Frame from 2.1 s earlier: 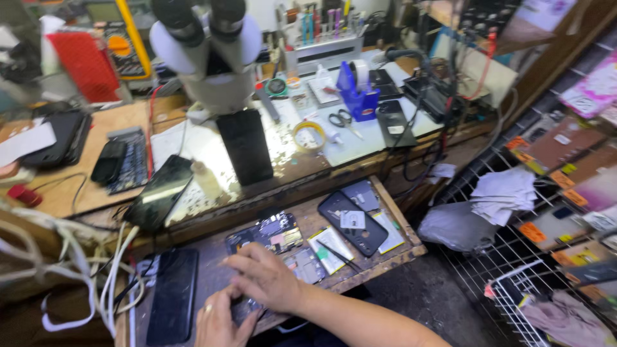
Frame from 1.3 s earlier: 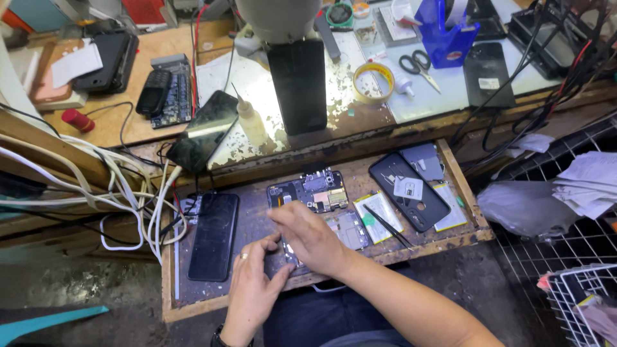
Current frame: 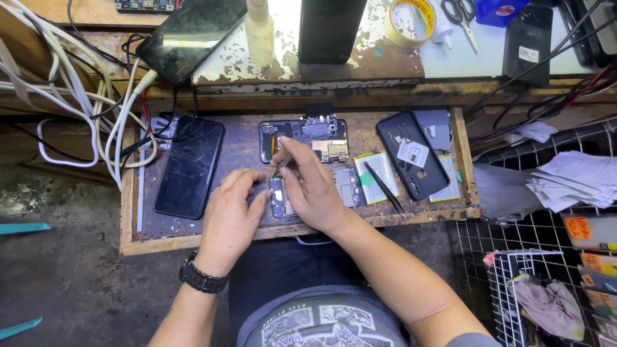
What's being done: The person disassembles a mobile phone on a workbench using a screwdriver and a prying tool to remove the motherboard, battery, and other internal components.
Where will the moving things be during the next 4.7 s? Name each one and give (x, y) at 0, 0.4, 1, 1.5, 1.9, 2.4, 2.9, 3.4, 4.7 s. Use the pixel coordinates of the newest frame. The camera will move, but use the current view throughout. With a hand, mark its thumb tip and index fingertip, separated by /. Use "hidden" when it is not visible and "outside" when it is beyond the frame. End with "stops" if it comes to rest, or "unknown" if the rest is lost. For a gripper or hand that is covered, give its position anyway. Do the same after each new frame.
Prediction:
small gray screwdriver: (283, 162) (282, 165) (282, 167) (280, 169) (292, 164) (308, 154) (309, 156) (291, 166) hidden
left hand: (265, 193)/(261, 178) (266, 190)/(263, 180) (265, 185)/(264, 179) (266, 187)/(265, 181) (270, 183)/(268, 181) (269, 182)/(266, 188) (268, 158)/(263, 159) (276, 214)/(267, 184) (278, 218)/(260, 167)
right hand: (284, 171)/(282, 138) (284, 173)/(284, 140) (282, 174)/(281, 143) (283, 176)/(279, 146) (290, 172)/(298, 140) (301, 166)/(317, 132) (302, 167)/(319, 131) (288, 180)/(298, 144) (269, 194)/(264, 171)

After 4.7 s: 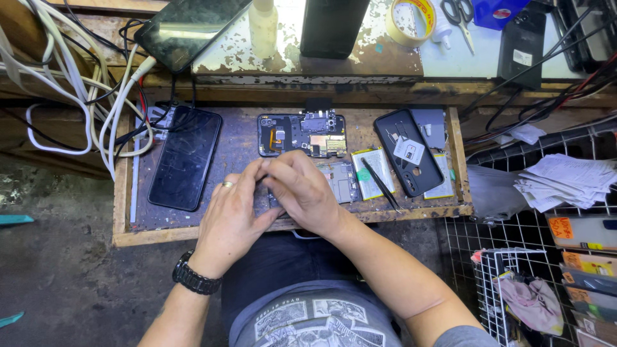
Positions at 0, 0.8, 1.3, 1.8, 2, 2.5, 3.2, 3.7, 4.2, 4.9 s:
small gray screwdriver: hidden (284, 174) (291, 172) hidden hidden hidden (280, 176) (286, 172) (288, 171) (299, 164)
opened phone with silver midframe: (323, 184) (329, 182) (338, 179) (338, 179) (336, 180) (334, 180) (313, 185) stops
left hand: (276, 211)/(259, 159) (269, 189)/(268, 172) (270, 190)/(273, 173) (269, 190)/(270, 171) (270, 185)/(270, 173) (272, 189)/(267, 175) (277, 198)/(268, 174) (277, 199)/(269, 179) (268, 186)/(268, 181) (259, 187)/(260, 179)
right hand: (268, 187)/(265, 163) (268, 192)/(258, 173) (275, 190)/(262, 169) (274, 193)/(263, 171) (276, 189)/(263, 169) (278, 187)/(266, 162) (279, 182)/(276, 156) (287, 179)/(288, 152) (290, 179)/(290, 151) (298, 174)/(304, 143)

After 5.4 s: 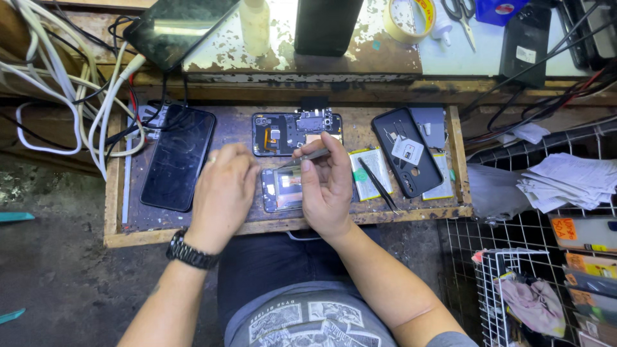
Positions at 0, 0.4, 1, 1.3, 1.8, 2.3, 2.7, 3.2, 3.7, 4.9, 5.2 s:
small gray screwdriver: (310, 156) (309, 156) (281, 181) (281, 182) hidden hidden hidden hidden (271, 177) (284, 179) (279, 178)
left hand: (258, 168)/(254, 168) (251, 150)/(254, 145) (275, 212)/(268, 163) (274, 211)/(268, 165) (270, 205)/(266, 161) (271, 208)/(261, 160) (272, 206)/(260, 161) (273, 208)/(260, 162) (271, 207)/(260, 163) (273, 209)/(263, 175) (271, 207)/(262, 181)
right hand: (305, 166)/(324, 134) (303, 167)/(322, 134) (281, 188)/(287, 166) (279, 189)/(284, 169) (268, 199)/(260, 182) (272, 194)/(266, 175) (272, 186)/(262, 168) (273, 188)/(263, 166) (273, 188)/(264, 163) (285, 187)/(288, 160) (282, 186)/(281, 159)

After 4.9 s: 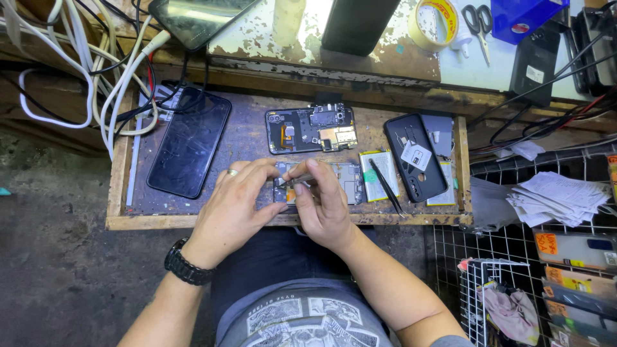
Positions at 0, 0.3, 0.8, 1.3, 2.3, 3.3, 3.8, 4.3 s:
left hand: (281, 207)/(274, 172) (279, 204)/(272, 178) (274, 196)/(269, 185) (272, 196)/(271, 183) (271, 194)/(271, 185) (271, 194)/(271, 184) (273, 196)/(271, 188) (275, 190)/(267, 190)
right hand: (296, 186)/(308, 159) (294, 185)/(301, 157) (293, 185)/(301, 157) (291, 187)/(296, 162) (297, 187)/(306, 159) (297, 187)/(309, 161) (300, 186)/(316, 158) (301, 187)/(319, 159)

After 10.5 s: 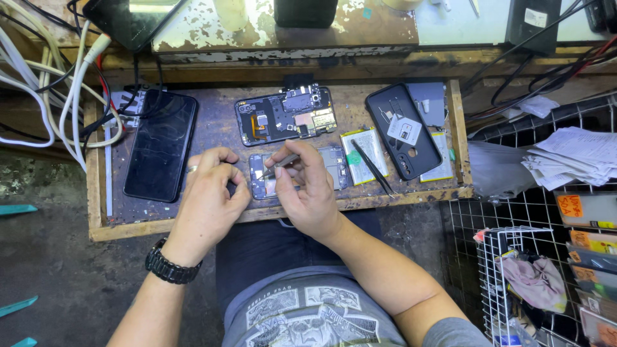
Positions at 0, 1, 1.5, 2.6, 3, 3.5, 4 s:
small gray screwdriver: (284, 162) (282, 150) stops
right hand: (279, 173)/(288, 140) (272, 160)/(285, 125) (273, 161)/(283, 128) (272, 163)/(283, 130) stops

